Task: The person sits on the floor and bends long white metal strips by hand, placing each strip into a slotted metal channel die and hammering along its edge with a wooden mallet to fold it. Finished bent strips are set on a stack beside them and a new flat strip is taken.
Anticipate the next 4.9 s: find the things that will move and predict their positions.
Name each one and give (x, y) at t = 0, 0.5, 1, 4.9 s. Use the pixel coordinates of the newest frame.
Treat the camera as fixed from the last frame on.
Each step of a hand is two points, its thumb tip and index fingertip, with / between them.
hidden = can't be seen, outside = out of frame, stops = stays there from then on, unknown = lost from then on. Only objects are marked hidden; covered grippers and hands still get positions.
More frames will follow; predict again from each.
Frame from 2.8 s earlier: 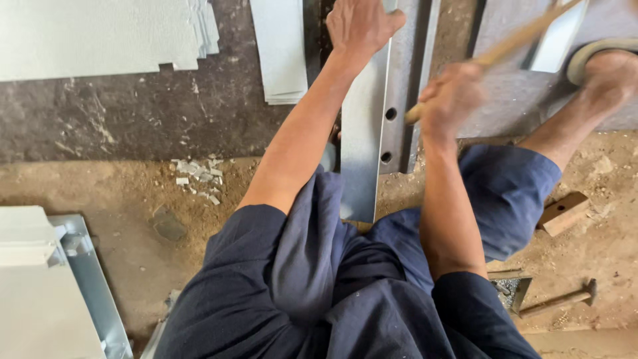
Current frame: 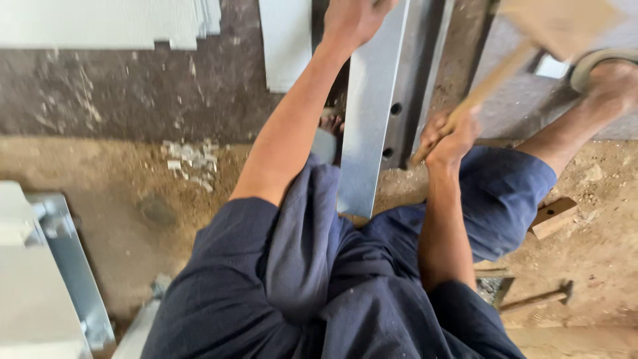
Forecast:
wooden mallet: (528, 50) (481, 21) (452, 13) (430, 134)
right hand: (473, 111)/(445, 123) (453, 79)/(436, 99) (446, 46)/(435, 76) (415, 190)/(409, 195)

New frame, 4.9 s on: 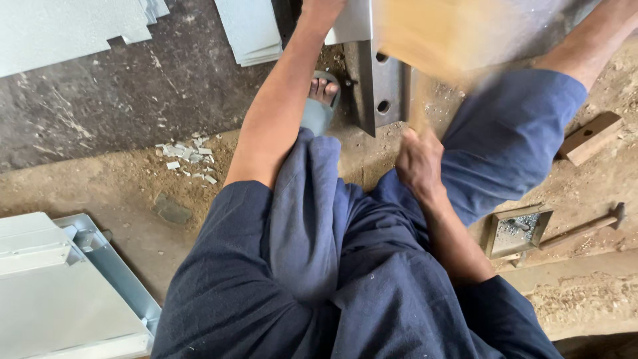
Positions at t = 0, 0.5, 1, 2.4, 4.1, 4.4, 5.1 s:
wooden mallet: (427, 70) (517, 65) (426, 43) outside (417, 1) outside outside
long metal strip: hidden hidden (354, 17) (355, 10) (361, 16) (347, 8) outside
right hand: (419, 137)/(414, 144) (443, 126)/(425, 136) (415, 105)/(408, 127) outside/(441, 12) (383, 63)/(394, 78) (364, 63)/(378, 78) (424, 44)/(417, 56)

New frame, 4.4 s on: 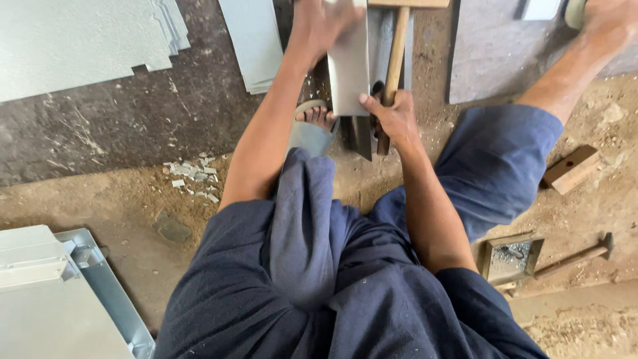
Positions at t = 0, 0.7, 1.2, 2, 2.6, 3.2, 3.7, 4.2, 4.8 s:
wooden mallet: (400, 35) (411, 19) (503, 72) (443, 115) (486, 84) (471, 32) outside outside (434, 49)
long metal strip: (348, 50) (348, 35) (351, 59) (347, 73) (347, 54) (344, 35) (343, 9) (346, 25) (349, 45)
right hand: (363, 96)/(376, 110) (416, 82)/(410, 91) (425, 115)/(415, 125) (411, 172)/(402, 185) (420, 137)/(408, 145) (429, 77)/(413, 95) (429, 43)/(415, 60) (442, 58)/(422, 78) (423, 112)/(409, 131)

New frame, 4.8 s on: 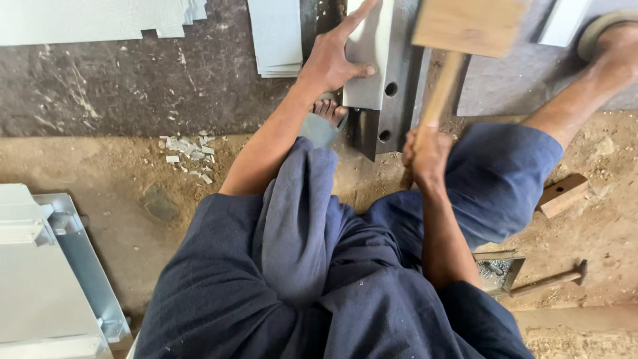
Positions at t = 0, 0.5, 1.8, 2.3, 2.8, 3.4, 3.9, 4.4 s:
wooden mallet: (451, 62) (420, 102) (420, 42) (413, 77) outside outside outside (570, 1)
long metal strip: (369, 45) (363, 64) (373, 15) (368, 36) (365, 59) (366, 66) (363, 67) (364, 72)
left hand: (372, 77)/(368, 0) (371, 72)/(358, 41) unknown
right hand: (431, 123)/(414, 140) (426, 161)/(412, 169) (380, 101)/(386, 120) (370, 137)/(382, 149) (445, 75)/(428, 95) (504, 62)/(469, 58) (436, 36)/(431, 51) (486, 28)/(457, 42)

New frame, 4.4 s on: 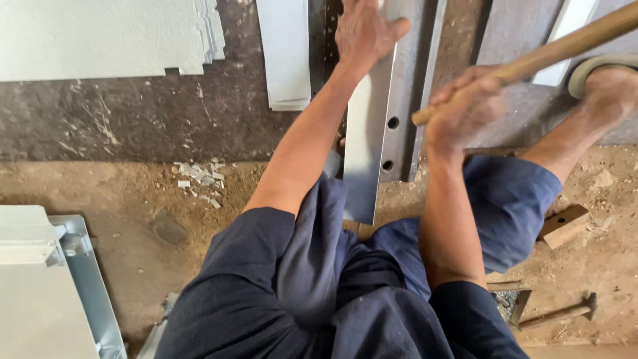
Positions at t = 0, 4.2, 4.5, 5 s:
wooden mallet: (558, 50) (514, 33) (434, 68) (414, 84)
long metal strip: (369, 105) (374, 103) (373, 92) (372, 36)
left hand: (403, 22)/outside outside outside (385, 88)/(367, 40)
right hand: (482, 71)/(456, 82) (502, 52)/(470, 70) (410, 125)/(408, 140) (372, 147)/(380, 147)

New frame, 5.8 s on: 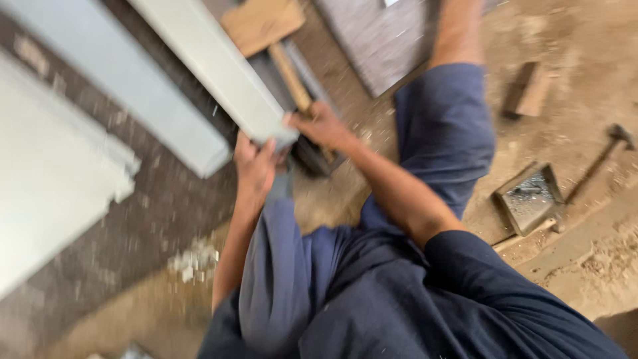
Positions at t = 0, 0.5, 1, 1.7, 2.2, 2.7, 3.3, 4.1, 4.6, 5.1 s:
wooden mallet: (279, 55) (331, 104) (320, 99) (294, 81) (368, 88) (311, 79) (314, 90) (293, 60) (318, 91) (321, 92)
long metal strip: (209, 55) (268, 93) (264, 93) (256, 83) (267, 91) (256, 85) (256, 87) (252, 86) (266, 103) (245, 62)
left hand: (273, 140)/(260, 120) (253, 93)/(250, 84) (253, 92)/(252, 85) (253, 92)/(242, 79) (252, 89)/(248, 80) (254, 91)/(247, 80) (255, 90)/(250, 81) (256, 100)/(243, 88) (241, 74)/(206, 57) outside
right hand: (291, 119)/(296, 126) (344, 148)/(350, 155) (350, 144)/(354, 154) (328, 111)/(338, 126) (351, 143)/(357, 155) (345, 121)/(346, 134) (351, 136)/(349, 147) (297, 126)/(313, 135) (322, 161)/(332, 155) (325, 159)/(337, 158)

